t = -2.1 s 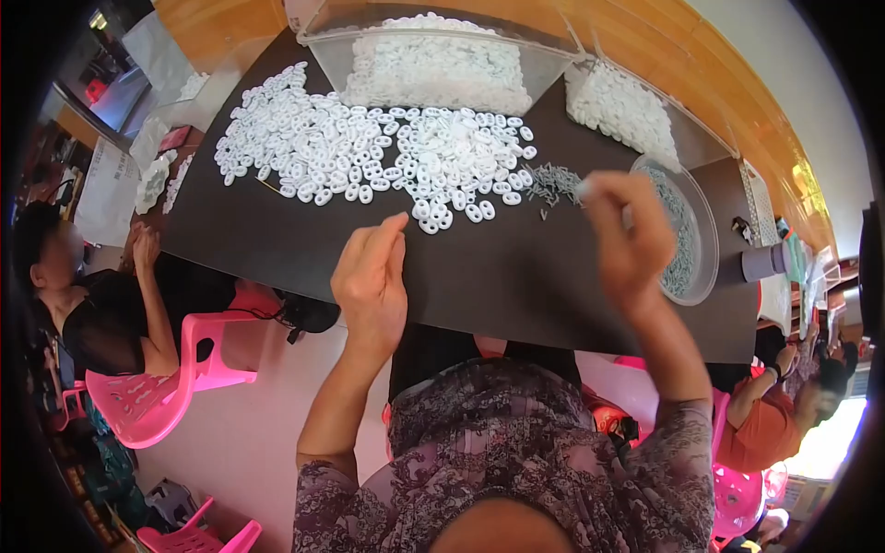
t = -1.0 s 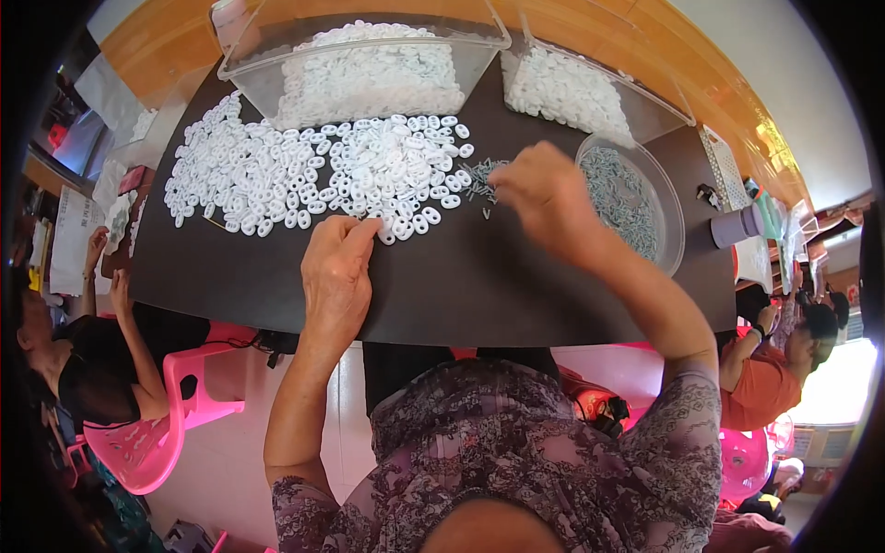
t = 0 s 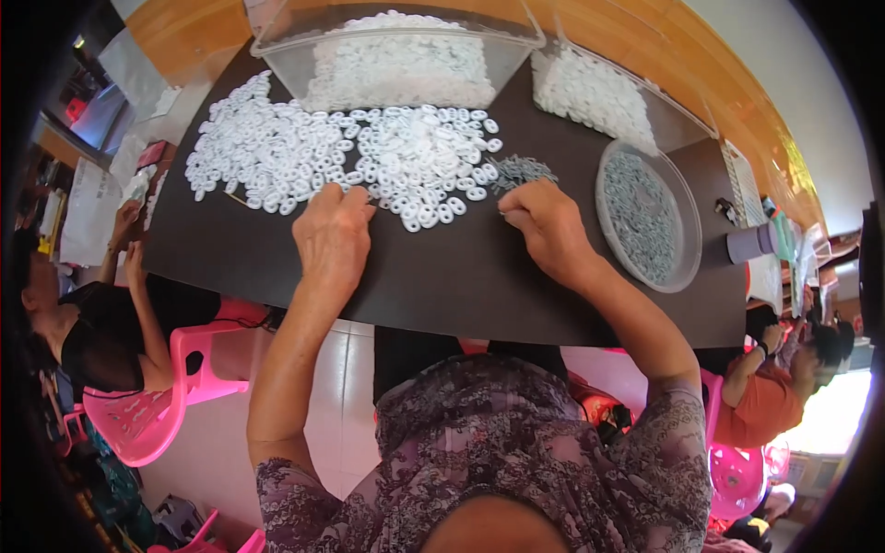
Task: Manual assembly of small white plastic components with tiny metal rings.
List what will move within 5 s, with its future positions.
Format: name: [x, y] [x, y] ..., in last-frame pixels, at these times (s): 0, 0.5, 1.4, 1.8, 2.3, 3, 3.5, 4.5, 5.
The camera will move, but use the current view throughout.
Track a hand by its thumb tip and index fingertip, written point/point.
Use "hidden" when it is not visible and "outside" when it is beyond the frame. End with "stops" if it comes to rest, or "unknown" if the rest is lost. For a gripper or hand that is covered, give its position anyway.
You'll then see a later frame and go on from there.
small white plastic insert: hidden hidden hidden hidden hidden [466, 240] [456, 253] [436, 264] [438, 265]
tiny metal spring: hidden hidden [505, 212] [504, 217] [502, 223] [483, 237] [467, 249] [448, 262] [448, 267]
left hand: [368, 208]/[357, 212] [370, 206]/[358, 205] [448, 234]/[451, 220] [487, 230]/[491, 229] [483, 211]/[476, 211] [460, 237]/[462, 222] [453, 260]/[455, 241] [436, 265]/[438, 256] [435, 266]/[442, 261]
right hand: [514, 213]/[511, 205] [518, 210]/[515, 199] [517, 213]/[509, 198] [509, 226]/[501, 209] [516, 226]/[512, 202] [502, 237]/[497, 224] [478, 251]/[474, 240] [465, 259]/[461, 256] [460, 264]/[459, 262]

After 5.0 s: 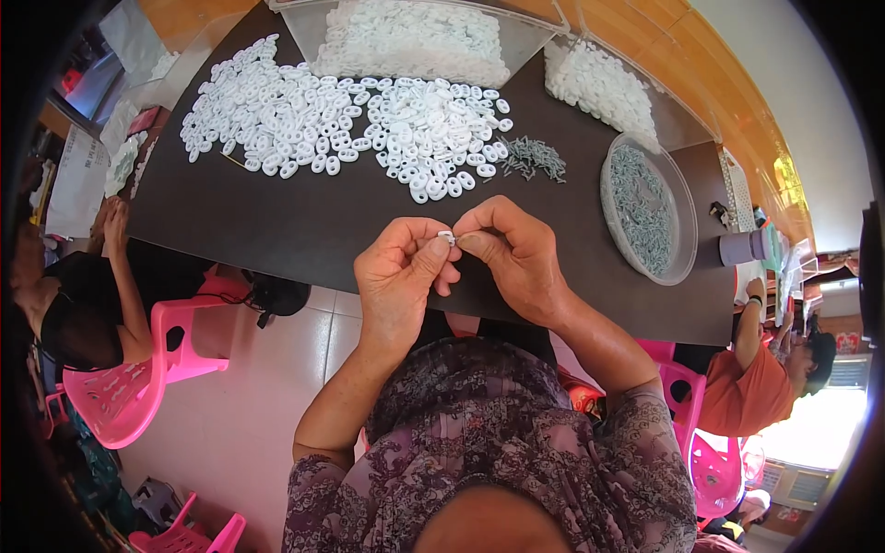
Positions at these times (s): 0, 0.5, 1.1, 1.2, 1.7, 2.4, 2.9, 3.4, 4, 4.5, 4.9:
small white plastic insert: [445, 236] [447, 236] [448, 241] [446, 240] [448, 241] [447, 246] [433, 239] [435, 240] [418, 236] stops
tiny metal spring: [455, 239] hidden hidden hidden hidden hidden [443, 244] [438, 240] [432, 235] stops
white oval two-hole shell: hidden hidden hidden hidden hidden hidden hidden hidden [436, 190] [446, 222] [447, 236]
left hand: [443, 237]/[449, 233] [447, 238]/[450, 235] [448, 243]/[448, 241] [445, 242]/[447, 242] [446, 244]/[447, 243] [445, 248]/[446, 248] [431, 239]/[436, 237] [434, 243]/[440, 241] [415, 237]/[418, 232] stops
right hand: [467, 237]/[467, 235] [471, 232]/[470, 232] [465, 241]/[466, 238] [464, 242]/[465, 239] [463, 240]/[465, 238] [462, 237]/[455, 226] [457, 241]/[452, 233] [453, 237]/[455, 238] [445, 198]/[439, 182] [455, 228]/[449, 213] [455, 246]/[449, 225]

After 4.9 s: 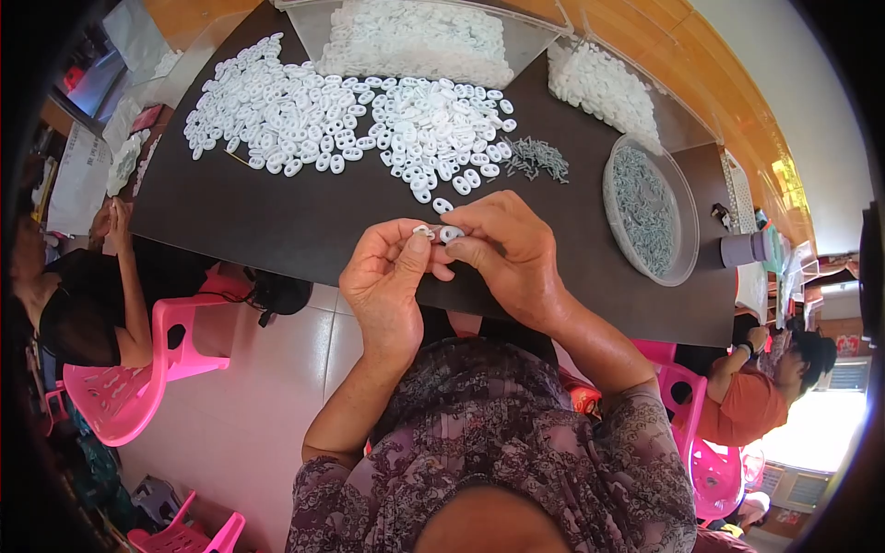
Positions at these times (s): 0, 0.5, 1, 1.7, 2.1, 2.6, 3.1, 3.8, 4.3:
small white plastic insert: [422, 231] [425, 235] [433, 239] [440, 240] [439, 241] [449, 249] [472, 260] [498, 277] [494, 281]
tiny metal spring: [434, 232] [440, 232] hidden hidden [450, 243] [466, 248] [482, 253] [506, 270] [502, 274]
white oval two-hole shell: [451, 235] [458, 235] [451, 238] [457, 238] [461, 242] [468, 241] [493, 243] [513, 261] [510, 264]
left hand: [417, 233]/[423, 226] [421, 236]/[428, 232] [428, 241]/[433, 234] [432, 239]/[444, 237] [435, 243]/[440, 231] [444, 250]/[446, 239] [474, 264]/[472, 244] [503, 283]/[499, 265] [497, 286]/[496, 271]
right hand: [459, 245]/[453, 224] [469, 241]/[460, 222] [468, 238]/[461, 228] [469, 238]/[462, 234] [475, 232]/[466, 231] [479, 233]/[466, 229] [504, 237]/[492, 229] [522, 255]/[510, 247] [520, 260]/[508, 251]

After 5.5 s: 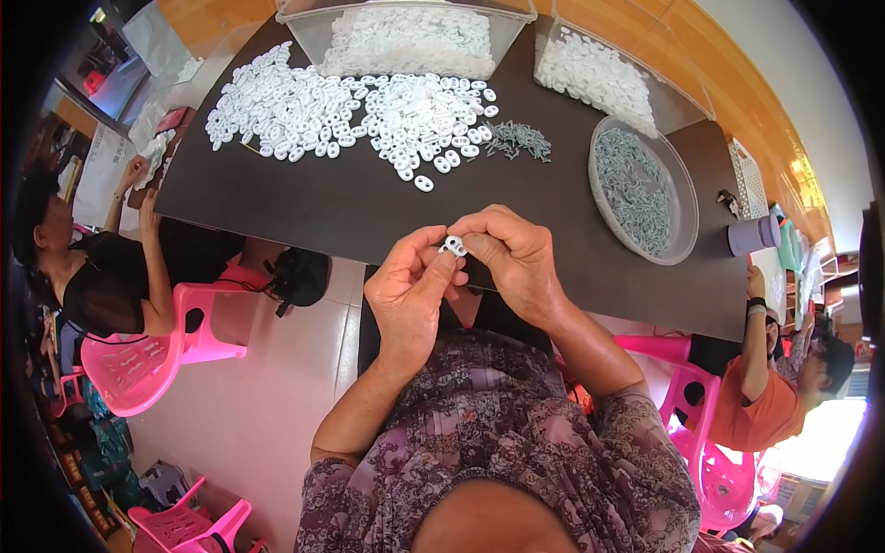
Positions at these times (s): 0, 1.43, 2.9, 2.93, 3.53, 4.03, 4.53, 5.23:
small white plastic insert: [447, 249] [465, 242] [470, 254] [469, 254] [470, 249] [463, 243] [456, 250] [456, 240]
white oval two-hole shell: [455, 246] [472, 247] [475, 256] [475, 256] [475, 249] [468, 243] [463, 250] [459, 240]
left hand: [449, 253]/[446, 228] [456, 243]/[460, 230] stops
right hand: [468, 238]/[461, 232] [477, 263]/[482, 230] [465, 272]/[486, 240] [465, 272]/[486, 240] [473, 257]/[483, 229] [460, 247]/[474, 228] [463, 264]/[471, 227] [451, 241]/[466, 222]

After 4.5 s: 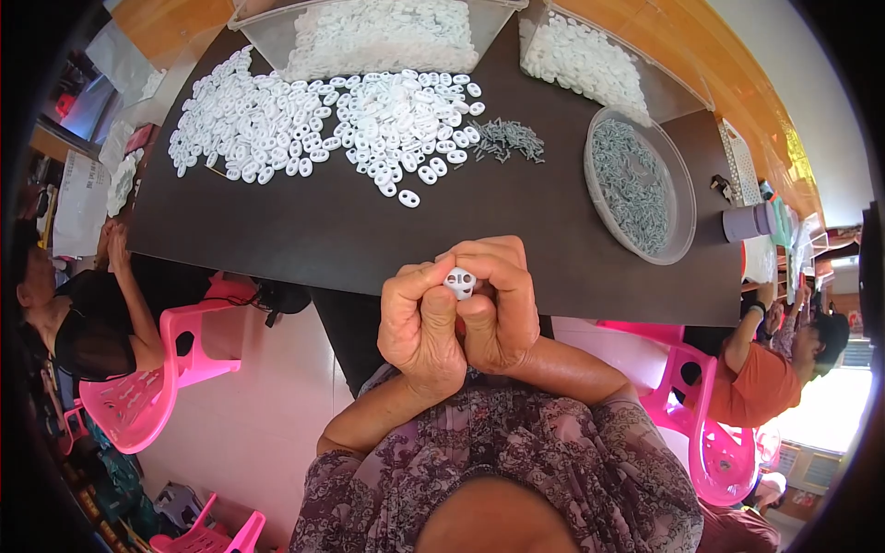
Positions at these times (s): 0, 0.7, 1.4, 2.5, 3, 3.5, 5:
left hand: [442, 293]/[445, 264] [441, 275]/[445, 257] [395, 213]/[405, 192] [367, 212]/[365, 196] [375, 191]/[378, 176] [378, 176]/[392, 165] [442, 208]/[447, 205]
right hand: [462, 301]/[468, 257] [446, 271]/[461, 250] [648, 13]/[645, 7] [476, 169]/[471, 170] [490, 175]/[490, 172] [497, 183]/[494, 177] [470, 229]/[465, 220]

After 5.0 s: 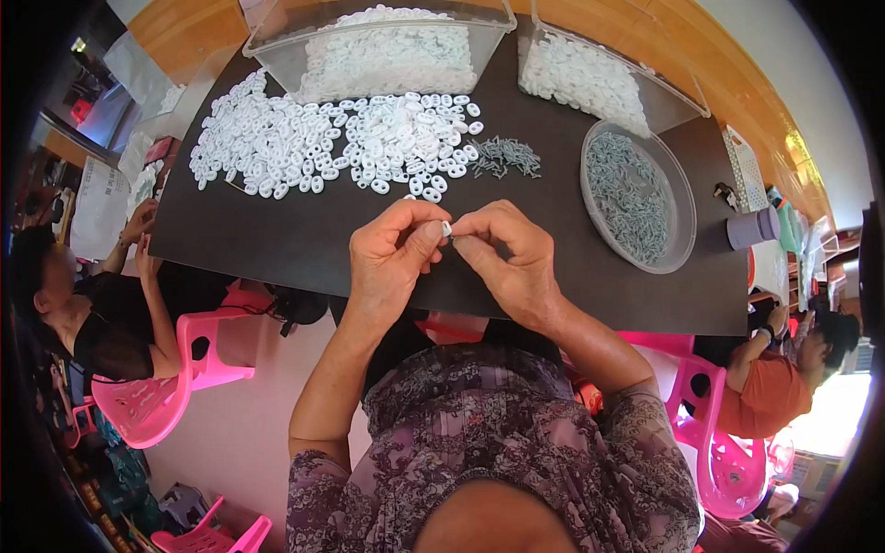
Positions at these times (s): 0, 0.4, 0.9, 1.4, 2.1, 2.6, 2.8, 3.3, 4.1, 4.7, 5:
small white plastic insert: [445, 228] [444, 236] [437, 243] [437, 250] [434, 253] [407, 274] [373, 276] [358, 275] [384, 268] [404, 264] [409, 261]
tiny metal spring: [452, 238] [451, 243] [449, 250] hidden hidden hidden [384, 276] [369, 273] hidden hidden hidden
white oval two-hole shell: [381, 250] [381, 250] [381, 250] [381, 250] [381, 250] [381, 250] [381, 250] [385, 248] [416, 252] [409, 256] [409, 257]
left hand: [440, 223]/[445, 219] [442, 241]/[449, 230] [430, 245]/[439, 235] [434, 248]/[440, 248] [435, 252]/[439, 256] [405, 275]/[411, 274] [367, 276]/[376, 272] [352, 273]/[357, 266] unknown

